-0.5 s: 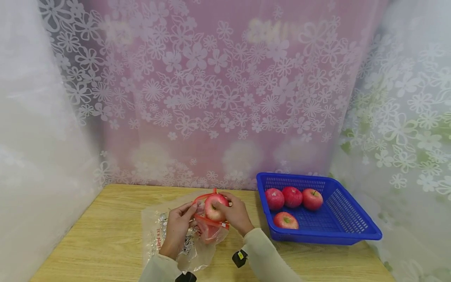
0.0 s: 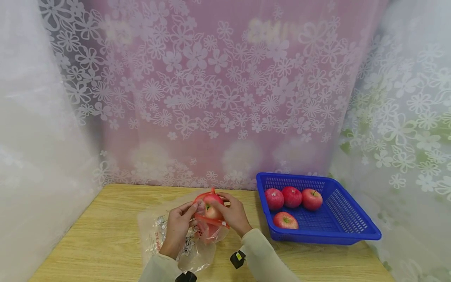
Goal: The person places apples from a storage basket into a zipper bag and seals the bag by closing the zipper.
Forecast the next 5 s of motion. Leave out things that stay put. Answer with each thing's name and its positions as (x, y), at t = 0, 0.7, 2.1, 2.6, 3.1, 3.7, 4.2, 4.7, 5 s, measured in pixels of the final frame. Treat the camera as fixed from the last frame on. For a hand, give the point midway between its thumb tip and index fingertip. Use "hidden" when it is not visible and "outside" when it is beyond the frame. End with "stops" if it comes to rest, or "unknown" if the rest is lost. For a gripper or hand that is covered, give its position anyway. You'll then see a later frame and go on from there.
red apple: (214, 209) (199, 249) stops
right hand: (219, 196) (222, 196) (236, 192) (246, 192) (255, 190) (263, 188) (274, 187) (281, 189) (285, 194)

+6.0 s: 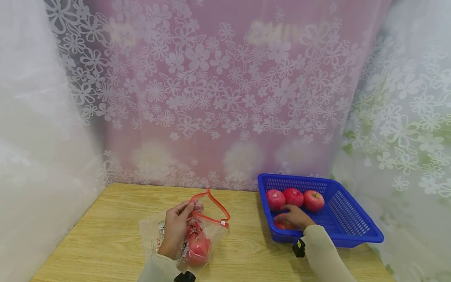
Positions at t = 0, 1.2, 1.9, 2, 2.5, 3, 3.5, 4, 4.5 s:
red apple: (284, 223) (284, 220) (285, 218) (285, 217) (285, 205) (274, 198) (258, 199) (238, 201) (224, 206)
right hand: (282, 214) (281, 221) (283, 212) (284, 210) (283, 194) (271, 188) (255, 189) (236, 192) (223, 196)

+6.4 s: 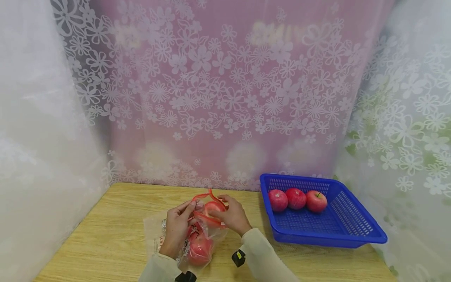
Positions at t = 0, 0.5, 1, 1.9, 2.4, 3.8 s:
red apple: (214, 214) (211, 223) stops
right hand: (217, 203) (232, 191) (246, 184) (284, 174) (300, 172) (323, 175)

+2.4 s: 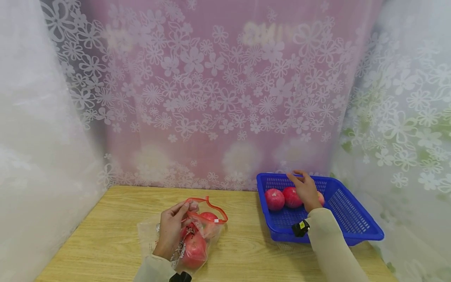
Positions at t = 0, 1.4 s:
right hand: (295, 171) (319, 174)

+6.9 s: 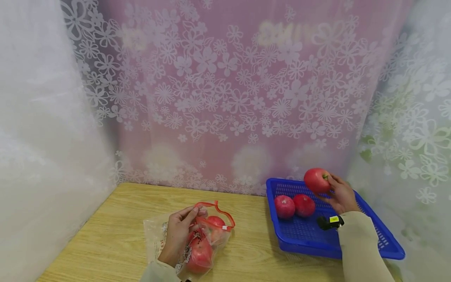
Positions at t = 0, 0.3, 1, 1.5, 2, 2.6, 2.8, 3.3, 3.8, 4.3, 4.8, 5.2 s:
red apple: (318, 181) (308, 179) (270, 185) (243, 197) (224, 209) (219, 212) (218, 213) (218, 213) (219, 213) (213, 216) stops
right hand: (330, 173) (321, 170) (281, 174) (252, 186) (232, 196) (222, 200) (219, 202) (224, 201) (226, 201) (223, 201) (223, 201) (229, 199)

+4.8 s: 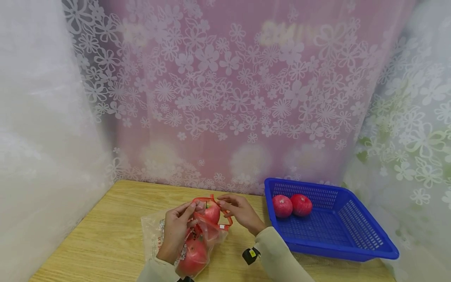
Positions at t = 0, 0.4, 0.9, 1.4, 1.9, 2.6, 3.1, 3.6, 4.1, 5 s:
clear zipper bag with red zip: (190, 234) (189, 234) (189, 234) (189, 234) (191, 235) (197, 226) (195, 224) (200, 225) (207, 227) (208, 229)
red apple: (193, 258) (193, 258) (193, 258) (193, 258) (190, 258) (185, 260) (181, 264) (185, 263) (189, 263) (191, 262)
red apple: (208, 233) (208, 233) (208, 233) (208, 233) (206, 235) (201, 239) (197, 241) (203, 242) (209, 245) (212, 246)
red apple: (209, 215) (209, 215) (209, 215) (209, 215) (206, 214) (196, 211) (196, 211) (202, 212) (209, 217) (209, 220)
left hand: (201, 201) (201, 201) (201, 201) (201, 201) (198, 201) (188, 193) (179, 186) (185, 188) (196, 193) (202, 196)
right hand: (223, 199) (228, 198) (232, 204) (230, 215) (233, 218) (233, 201) (232, 192) (236, 194) (241, 201) (246, 200)

